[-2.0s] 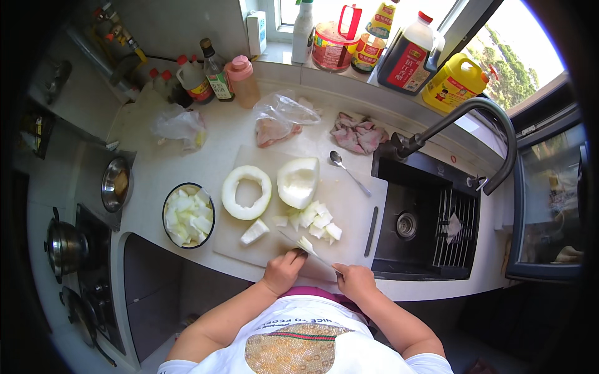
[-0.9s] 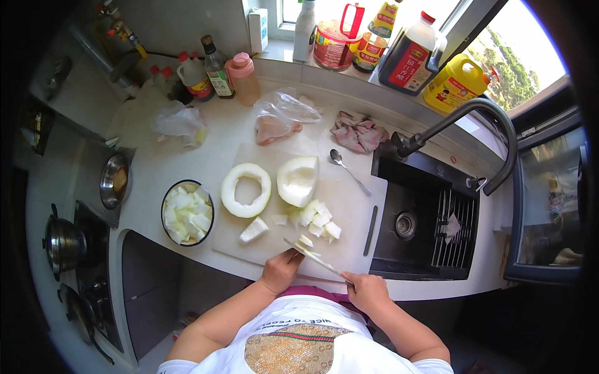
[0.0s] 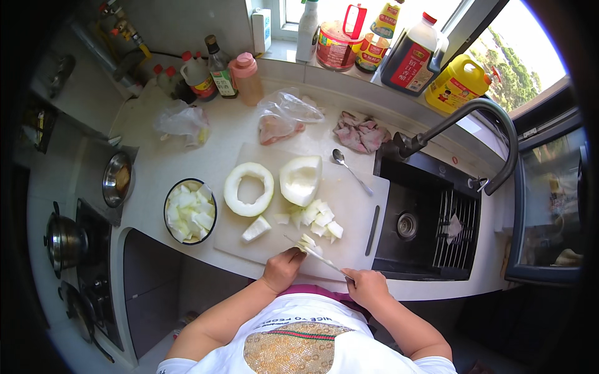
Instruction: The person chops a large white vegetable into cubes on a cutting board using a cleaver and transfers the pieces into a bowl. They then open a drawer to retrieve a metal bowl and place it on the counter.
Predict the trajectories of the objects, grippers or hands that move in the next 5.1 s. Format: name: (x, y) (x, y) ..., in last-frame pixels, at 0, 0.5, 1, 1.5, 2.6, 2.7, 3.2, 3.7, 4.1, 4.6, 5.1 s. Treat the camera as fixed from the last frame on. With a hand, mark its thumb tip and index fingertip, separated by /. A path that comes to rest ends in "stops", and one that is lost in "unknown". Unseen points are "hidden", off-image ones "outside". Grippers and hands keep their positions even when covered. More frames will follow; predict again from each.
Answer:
steel cleaver: (316, 256) (315, 258) (319, 231) (322, 233) (329, 251) (332, 252) (341, 253) (334, 259) (339, 268) (335, 279) (318, 258)
left hand: (299, 259)/(304, 253) (299, 259)/(304, 254) (298, 256)/(302, 251) (280, 216)/(274, 209) (297, 220)/(282, 211) (316, 235)/(301, 222) (337, 248)/(321, 236) (329, 236)/(315, 226) (284, 236)/(278, 231) (293, 255)/(290, 250) (294, 256)/(296, 252)
right hand: (350, 282)/(342, 273) (349, 279)/(342, 272) (339, 266)/(343, 264) (353, 261)/(351, 250) (367, 263)/(364, 251) (367, 263)/(363, 251) (365, 261)/(361, 249) (362, 266)/(358, 253) (374, 287)/(369, 282) (371, 291)/(367, 286) (354, 283)/(350, 272)

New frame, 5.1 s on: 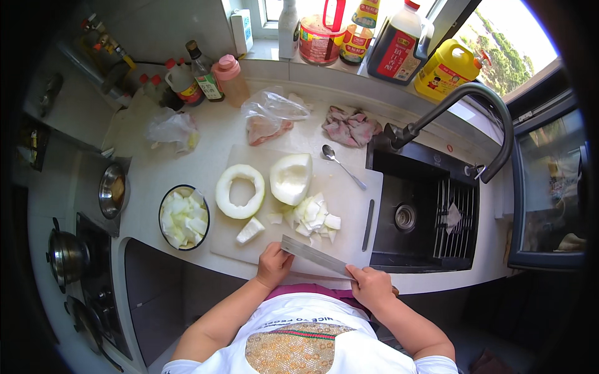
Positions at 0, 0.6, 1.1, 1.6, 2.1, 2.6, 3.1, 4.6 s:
right hand: (353, 279)/(348, 269) (345, 284)/(341, 276) (337, 275)/(333, 269) (348, 286)/(343, 278) (344, 282)/(340, 271) (345, 285)/(341, 278) (344, 286)/(340, 274) (344, 288)/(338, 279)

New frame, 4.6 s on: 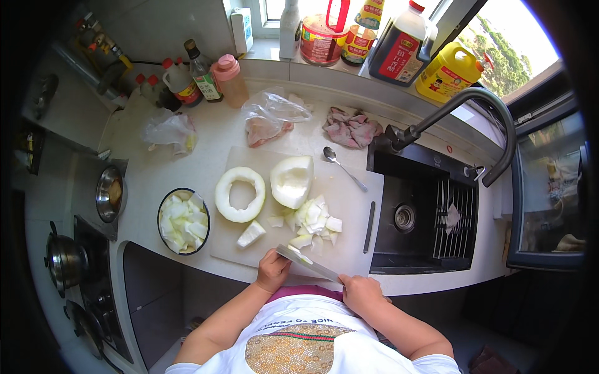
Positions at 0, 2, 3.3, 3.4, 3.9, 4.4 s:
steel cleaver: (309, 263) (310, 266) (298, 258) (298, 257) (309, 268) (295, 259)
right hand: (346, 290)/(340, 281) (347, 292)/(342, 282) (332, 281)/(328, 275) (332, 278)/(326, 270) (345, 293)/(342, 285) (329, 278)/(324, 271)

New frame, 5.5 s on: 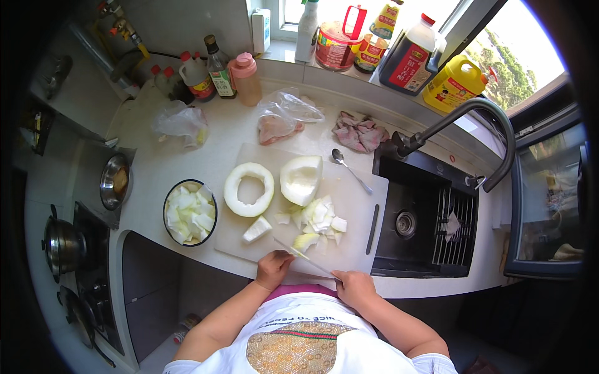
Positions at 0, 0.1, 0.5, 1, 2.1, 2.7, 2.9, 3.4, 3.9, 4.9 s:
steel cleaver: (305, 259) (306, 262) (304, 264) (304, 262) (315, 225) (325, 242) (331, 248) (330, 253) (322, 252) (303, 252)
white winter melon wedge: (257, 230) (257, 230) (257, 230) (257, 230) (257, 230) (257, 230) (257, 230) (257, 230) (257, 229) (277, 235)
left hand: (291, 259)/(290, 257) (291, 259)/(290, 257) (290, 259)/(290, 257) (290, 260)/(290, 258) (303, 231)/(303, 229) (283, 205)/(279, 201) (318, 244)/(307, 228) (302, 213)/(294, 209) (261, 236)/(251, 227) (285, 251)/(286, 243)
right hand: (338, 281)/(333, 274) (341, 287)/(335, 278) (339, 287)/(334, 280) (339, 285)/(333, 279) (341, 254)/(340, 252) (363, 255)/(361, 244) (364, 254)/(361, 245) (369, 268)/(366, 258) (353, 273)/(351, 267) (338, 275)/(334, 266)

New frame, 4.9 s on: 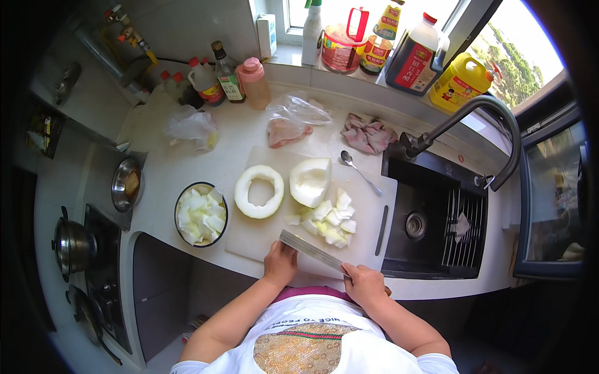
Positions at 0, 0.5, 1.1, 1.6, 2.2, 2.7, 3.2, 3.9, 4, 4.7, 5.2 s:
steel cleaver: (313, 252) (311, 252) (306, 251) (311, 254) (308, 256) (303, 247) (310, 256) (301, 247) (307, 251) (297, 245) (313, 256)
right hand: (347, 275)/(344, 267) (345, 280)/(342, 273) (339, 277)/(336, 269) (344, 281)/(340, 275) (344, 284)/(342, 276) (337, 273)/(334, 268) (346, 282)/(343, 275) (334, 270)/(330, 264) (341, 277)/(337, 270) (329, 268)/(325, 263) (348, 281)/(343, 272)

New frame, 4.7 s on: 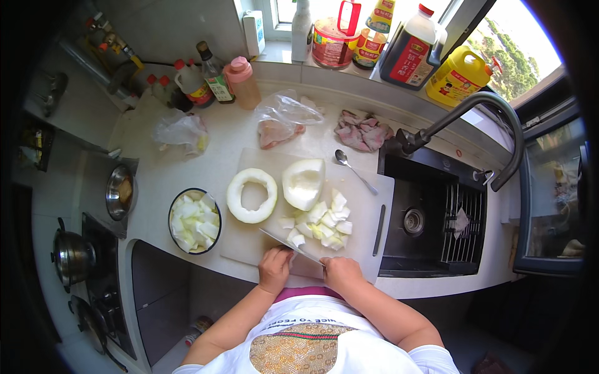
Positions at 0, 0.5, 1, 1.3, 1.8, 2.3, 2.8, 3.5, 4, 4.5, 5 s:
steel cleaver: (293, 248) (310, 259) (300, 253) (294, 250) (310, 259) (294, 248) (301, 255) (300, 257) (288, 249) (301, 257) (281, 245)
right hand: (326, 270)/(322, 265) (345, 283)/(340, 274) (331, 272)/(327, 267) (327, 271)/(323, 265) (341, 279)/(337, 273) (330, 270)/(325, 265) (336, 276)/(331, 270) (338, 279)/(333, 272) (321, 268)/(317, 263) (339, 280)/(333, 273) (316, 265)/(311, 259)

